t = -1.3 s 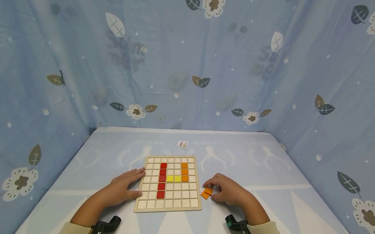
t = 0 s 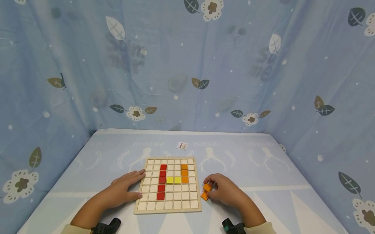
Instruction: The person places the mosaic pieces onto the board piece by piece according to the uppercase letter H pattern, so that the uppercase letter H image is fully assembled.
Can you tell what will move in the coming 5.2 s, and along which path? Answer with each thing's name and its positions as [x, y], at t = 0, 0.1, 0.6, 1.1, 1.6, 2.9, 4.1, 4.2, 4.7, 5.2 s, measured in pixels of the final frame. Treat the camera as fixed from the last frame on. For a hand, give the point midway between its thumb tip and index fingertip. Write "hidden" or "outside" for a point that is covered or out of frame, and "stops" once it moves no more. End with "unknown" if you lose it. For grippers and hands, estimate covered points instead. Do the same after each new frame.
orange square mosaic tile: [207, 187] [203, 185] [184, 184] [185, 185] stops
orange square mosaic tile: [204, 196] [204, 196] [204, 196] [204, 196] [204, 196] [204, 196] [205, 195] [205, 195] [203, 194] [186, 193]
right hand: [204, 190] [200, 188] [181, 187] [183, 187] [183, 189] [199, 193] [201, 199] [201, 199] [199, 197] [184, 196]

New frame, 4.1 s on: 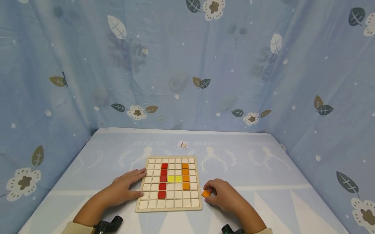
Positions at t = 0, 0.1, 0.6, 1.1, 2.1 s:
orange square mosaic tile: [206, 194] [206, 194] [204, 192] [187, 191] [187, 193]
right hand: [202, 198] [202, 198] [200, 196] [185, 194] [184, 196]

